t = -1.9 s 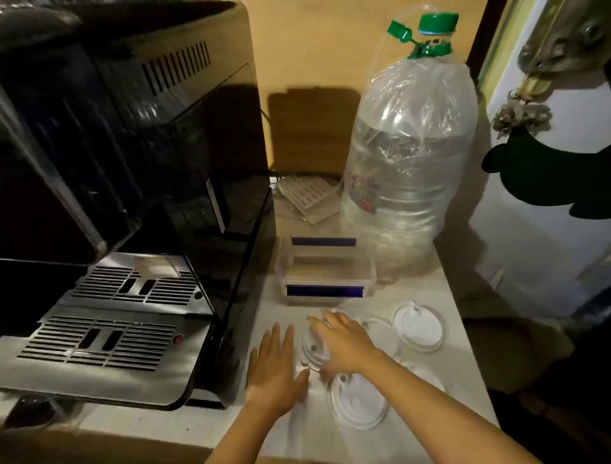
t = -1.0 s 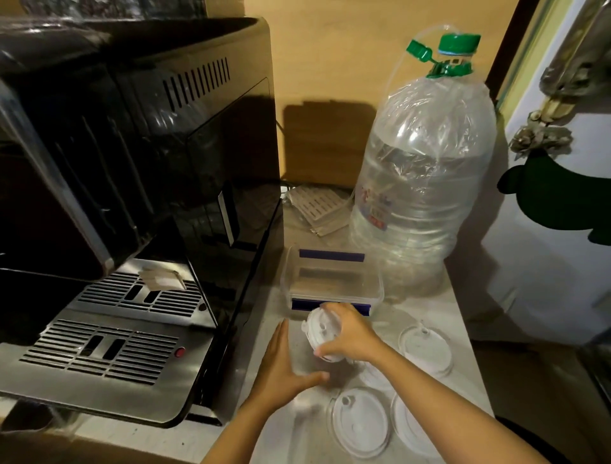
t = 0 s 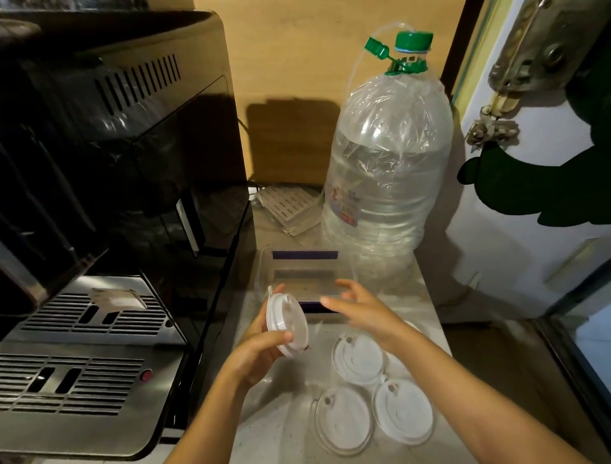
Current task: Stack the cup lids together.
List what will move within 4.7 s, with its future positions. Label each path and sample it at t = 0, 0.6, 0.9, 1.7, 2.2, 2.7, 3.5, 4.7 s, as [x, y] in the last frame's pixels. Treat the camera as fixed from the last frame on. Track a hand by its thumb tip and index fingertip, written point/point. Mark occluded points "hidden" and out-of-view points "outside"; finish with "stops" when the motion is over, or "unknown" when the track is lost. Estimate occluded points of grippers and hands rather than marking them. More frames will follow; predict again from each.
white plastic cup lid: [287, 323] [288, 334] [286, 332] [292, 309] [294, 306] hidden hidden hidden
white plastic cup lid: [358, 358] [351, 355] [351, 355] [310, 311] [308, 309] [314, 319] [325, 328] [339, 310]
white plastic cup lid: [411, 335] [411, 335] [411, 335] [411, 335] [411, 335] [411, 335] [411, 335] [379, 287]
left hand: [298, 341]/[294, 287] [289, 340]/[301, 305] [283, 332]/[300, 305] [293, 305]/[317, 290] [308, 311]/[323, 289] [322, 329]/[332, 299] [320, 329]/[330, 301] [333, 304]/[341, 281]
right hand: [316, 297]/[329, 278] [340, 380]/[356, 327] [338, 377]/[357, 328] [288, 333]/[321, 277] [285, 334]/[313, 275] [290, 346]/[314, 287] [366, 330]/[397, 284] [355, 305]/[384, 260]

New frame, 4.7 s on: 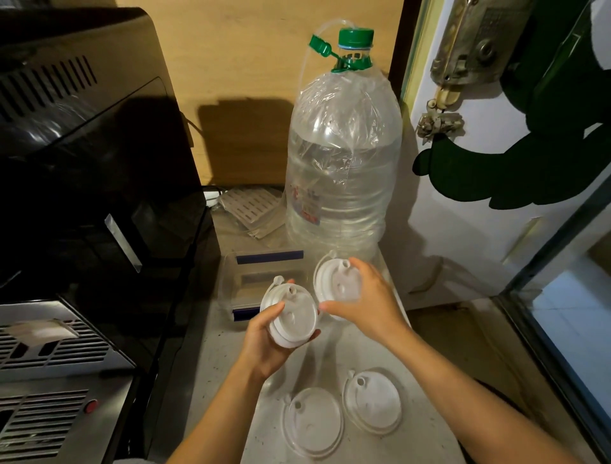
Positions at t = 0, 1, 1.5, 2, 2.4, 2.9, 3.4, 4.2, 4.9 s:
white plastic cup lid: [338, 284] [289, 313] [284, 325] [271, 375] [260, 398] [253, 406] [255, 372] hidden hidden
white plastic cup lid: [313, 422] [313, 422] [313, 422] [313, 422] [313, 422] [309, 416] [316, 346] [288, 324] [293, 334]
left hand: [290, 307]/[301, 282] [294, 318]/[304, 281] [290, 342]/[300, 302] [275, 386]/[284, 342] [266, 410]/[269, 357] [256, 416]/[262, 364] [257, 374]/[267, 335] [276, 329]/[296, 299] [295, 345]/[300, 309]
right hand: [316, 305]/[343, 257] [266, 343]/[290, 278] [266, 358]/[282, 293] [287, 418]/[305, 331] [296, 460]/[305, 373] [300, 448]/[308, 375] [303, 369]/[317, 315] [267, 334]/[292, 279] [303, 344]/[322, 285]

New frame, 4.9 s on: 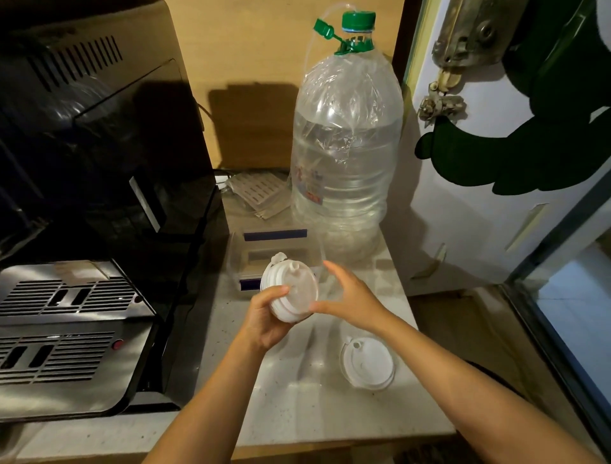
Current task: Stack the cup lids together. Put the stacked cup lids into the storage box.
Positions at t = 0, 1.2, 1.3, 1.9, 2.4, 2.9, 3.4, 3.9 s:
white plastic cup lid: [292, 290] [315, 325] [314, 317] [283, 268] hidden hidden hidden hidden
white plastic cup lid: [368, 362] [367, 333] [366, 311] [309, 269] [285, 256] [274, 237] [282, 223] [280, 244]
left hand: [294, 299]/[300, 271] [319, 328]/[321, 304] [317, 319]/[322, 296] [289, 265]/[313, 253] [283, 262]/[298, 244] [272, 237]/[285, 221] [276, 227]/[276, 222] [272, 249]/[271, 250]
right hand: [303, 304]/[322, 255] [353, 358]/[369, 314] [352, 333]/[372, 292] [293, 287]/[312, 236] [269, 278]/[289, 225] [266, 258]/[275, 210] [272, 242]/[283, 203] [277, 263]/[282, 230]

